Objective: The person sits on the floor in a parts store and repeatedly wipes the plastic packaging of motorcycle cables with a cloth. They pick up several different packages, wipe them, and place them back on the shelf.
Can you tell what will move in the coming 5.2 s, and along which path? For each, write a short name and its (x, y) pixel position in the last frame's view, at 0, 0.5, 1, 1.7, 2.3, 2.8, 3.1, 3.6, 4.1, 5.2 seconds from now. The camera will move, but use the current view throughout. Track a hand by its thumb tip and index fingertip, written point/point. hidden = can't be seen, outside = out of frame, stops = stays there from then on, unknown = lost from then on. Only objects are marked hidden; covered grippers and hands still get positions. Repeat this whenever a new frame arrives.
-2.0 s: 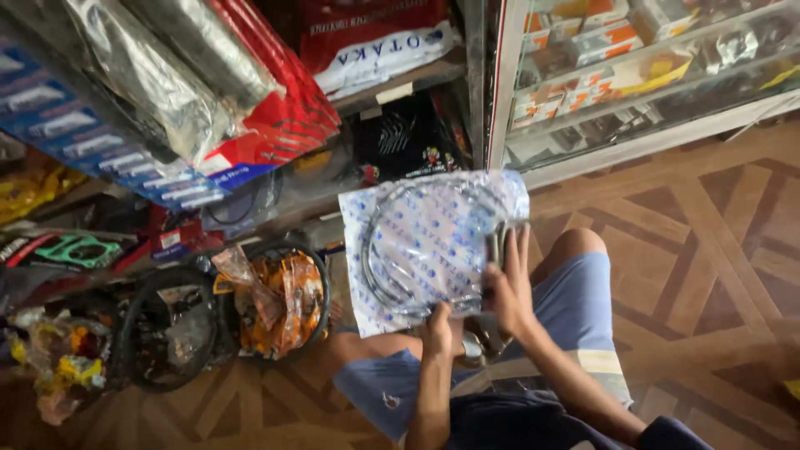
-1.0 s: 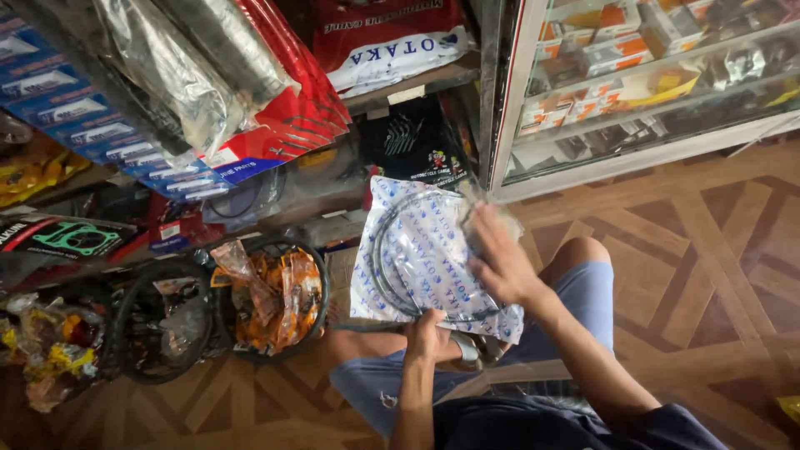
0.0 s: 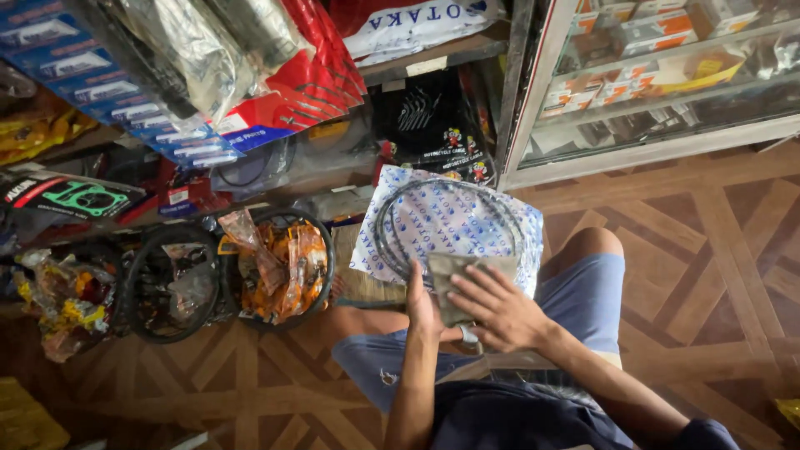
red and white Otaka cable package: (448, 238) (465, 256) (462, 259) (468, 281) (471, 277) (441, 251) (496, 258) (481, 232) (480, 142) (435, 141)
gray-beige wiping cloth: (465, 283) (464, 227) (464, 203) (448, 196) (419, 244) (459, 266) (476, 295) (501, 335) hidden hidden
left hand: (413, 263)/(432, 253) (434, 265)/(451, 261) (460, 267)/(464, 267) (460, 300)/(449, 271) (448, 302)/(449, 288) (444, 297)/(427, 260) (482, 290)/(478, 245) (449, 285)/(481, 257) (405, 300)/(381, 270) (400, 220)/(373, 180)
right hand: (471, 327)/(449, 288) (466, 264)/(449, 223) (472, 232)/(461, 196) (448, 228)/(441, 190) (415, 305)/(383, 276) (457, 323)/(443, 280) (538, 238)/(511, 234) (547, 256)/(537, 245) (552, 210)/(546, 189) (548, 190)/(510, 170)

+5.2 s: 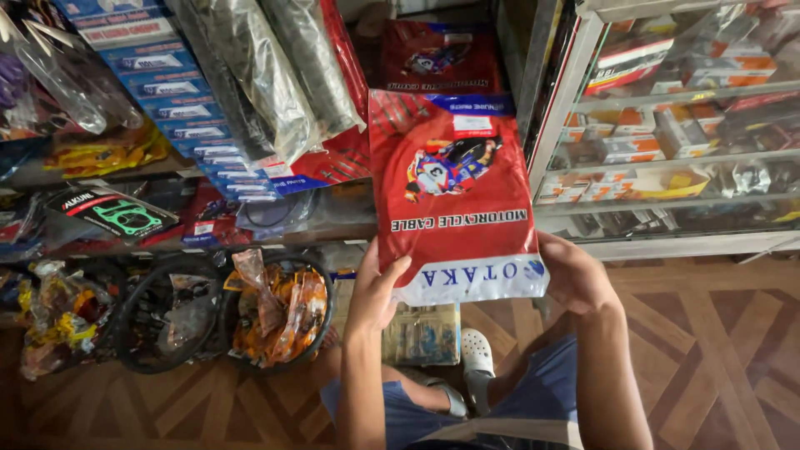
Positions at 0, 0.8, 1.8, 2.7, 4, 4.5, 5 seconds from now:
red and white Otaka cable package: (454, 196) (459, 82) (447, 51) (447, 49) (430, 75) stops
gray-beige wiping cloth: hidden hidden (467, 131) (466, 156) (469, 206) (483, 254) (467, 276)
black motorcycle cable package: (436, 180) (436, 180) (436, 180) (436, 180) (431, 181) (446, 203) (437, 246)
left hand: (417, 258)/(397, 223) (400, 123)/(391, 117) (410, 101)/(390, 105) (413, 96)/(411, 98) (417, 324)/(423, 318) (408, 275)/(413, 276) (422, 269)/(422, 271)
right hand: (546, 247)/(515, 229) (504, 108)/(501, 107) (481, 88)/(474, 102) (478, 125)/(469, 126) (464, 204)/(475, 208) (482, 223)/(481, 223) (464, 277)/(456, 267)

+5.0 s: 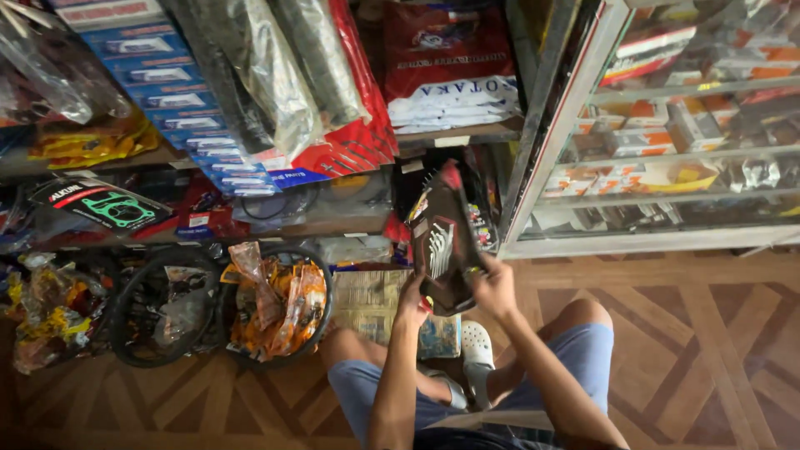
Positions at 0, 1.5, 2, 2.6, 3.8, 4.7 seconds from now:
gray-beige wiping cloth: (472, 273) hidden hidden (480, 398) (458, 298) (488, 286)
black motorcycle cable package: (442, 243) (461, 298) (452, 318) (438, 316) (454, 289) (454, 281)
left hand: (426, 264)/(426, 266) (414, 297)/(410, 294) (414, 326)/(408, 315) (415, 350)/(414, 336) (438, 335)/(425, 319) (437, 333)/(436, 307)
right hand: (469, 274)/(462, 263) (494, 313)/(494, 301) (489, 325)/(485, 309) (480, 330)/(472, 315) (463, 330)/(441, 305) (463, 332)/(456, 286)

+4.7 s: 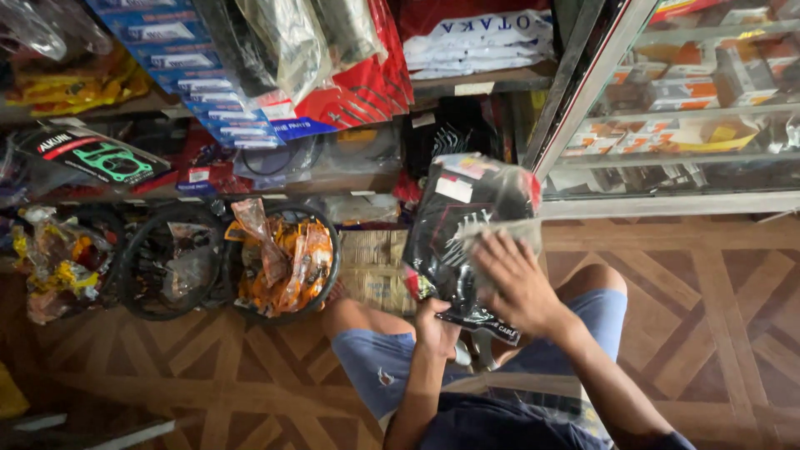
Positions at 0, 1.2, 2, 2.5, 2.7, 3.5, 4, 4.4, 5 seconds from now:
gray-beige wiping cloth: (506, 247) (522, 216) (508, 221) (501, 238) (495, 240) (475, 288) (460, 301) (494, 285) (519, 204)
black motorcycle cable package: (472, 243) (499, 285) (501, 294) (513, 293) (508, 290) (469, 238) (459, 247) (456, 246) (491, 268)
left hand: (450, 295)/(449, 268) (464, 328)/(467, 304) (474, 321)/(465, 303) (490, 315)/(481, 296) (483, 318)/(479, 300) (440, 294)/(448, 282) (416, 292)/(413, 288) (435, 308)/(430, 280) (469, 341)/(463, 314)
right hand: (478, 295)/(473, 248) (498, 233)/(507, 196) (491, 257)/(497, 218) (489, 270)/(493, 230) (480, 282)/(474, 238) (475, 335)/(475, 292) (480, 334)/(467, 306) (495, 334)/(513, 288) (520, 235)/(532, 203)

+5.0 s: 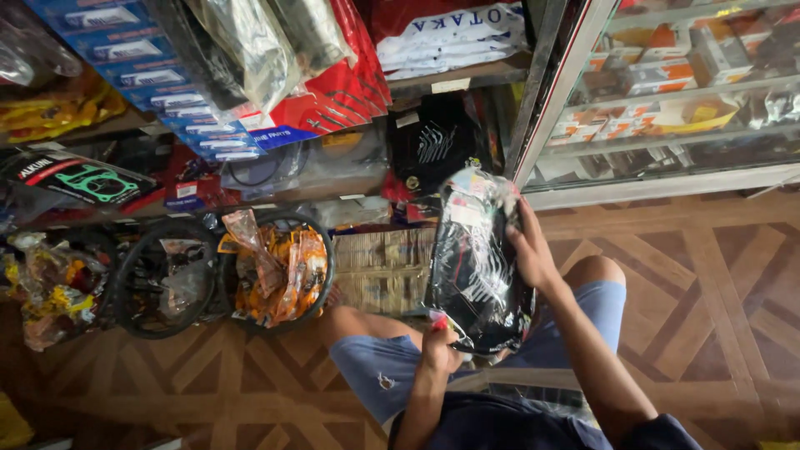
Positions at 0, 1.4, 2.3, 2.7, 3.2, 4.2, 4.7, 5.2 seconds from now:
gray-beige wiping cloth: (505, 200) (437, 300) (462, 298) (497, 275) (547, 295) (467, 295) (525, 244) (496, 259)
black motorcycle cable package: (481, 265) (454, 249) (450, 244) (447, 249) (466, 249) (461, 234) (437, 241) (435, 242)
left hand: (463, 339)/(456, 312) (399, 294)/(441, 300) (426, 284)/(435, 270) (437, 294)/(426, 274) (437, 304)/(432, 287) (433, 272)/(453, 272) (455, 274)/(446, 275) (446, 293)/(438, 293)
right hand: (507, 231)/(519, 198) (435, 345)/(420, 318) (475, 330)/(456, 311) (500, 310)/(511, 256) (549, 265)/(528, 261) (467, 338)/(467, 295) (498, 268)/(503, 244) (481, 287)/(493, 273)

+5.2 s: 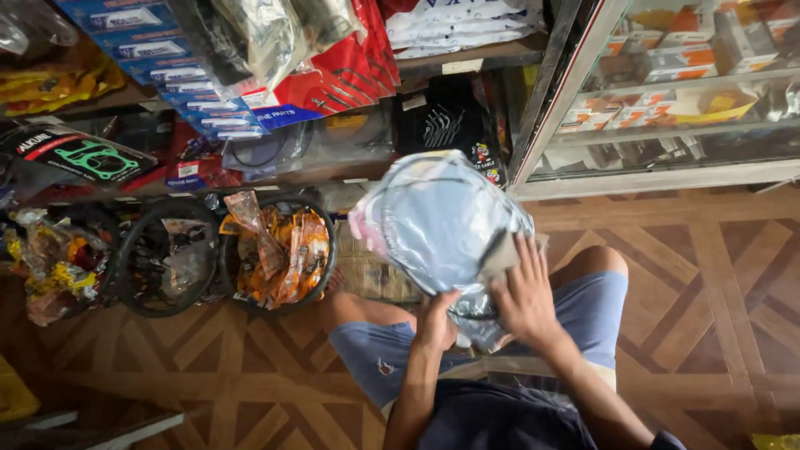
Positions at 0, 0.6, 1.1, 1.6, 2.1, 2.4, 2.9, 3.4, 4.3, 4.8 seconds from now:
gray-beige wiping cloth: (505, 256) (507, 219) (444, 286) hidden hidden hidden hidden hidden hidden hidden
black motorcycle cable package: (442, 238) (480, 266) (478, 261) (490, 255) (505, 282) (484, 278) (469, 259) (474, 226) (475, 43) outside
left hand: (453, 289)/(444, 289) (481, 315)/(473, 312) (445, 305)/(454, 285) (517, 312)/(504, 257) (452, 298)/(428, 256) (439, 312)/(439, 283) (433, 280)/(420, 260) (419, 249)/(404, 229) (427, 79)/(410, 60) (393, 24)/(391, 24)
right hand: (489, 284)/(502, 271) (503, 247)/(505, 209) (458, 317)/(447, 277) (506, 296)/(493, 282) (555, 280)/(540, 268) (538, 266)/(524, 258) (532, 284)/(527, 261) (552, 270)/(547, 243) (565, 88)/(572, 74) (560, 4)/(567, 4)

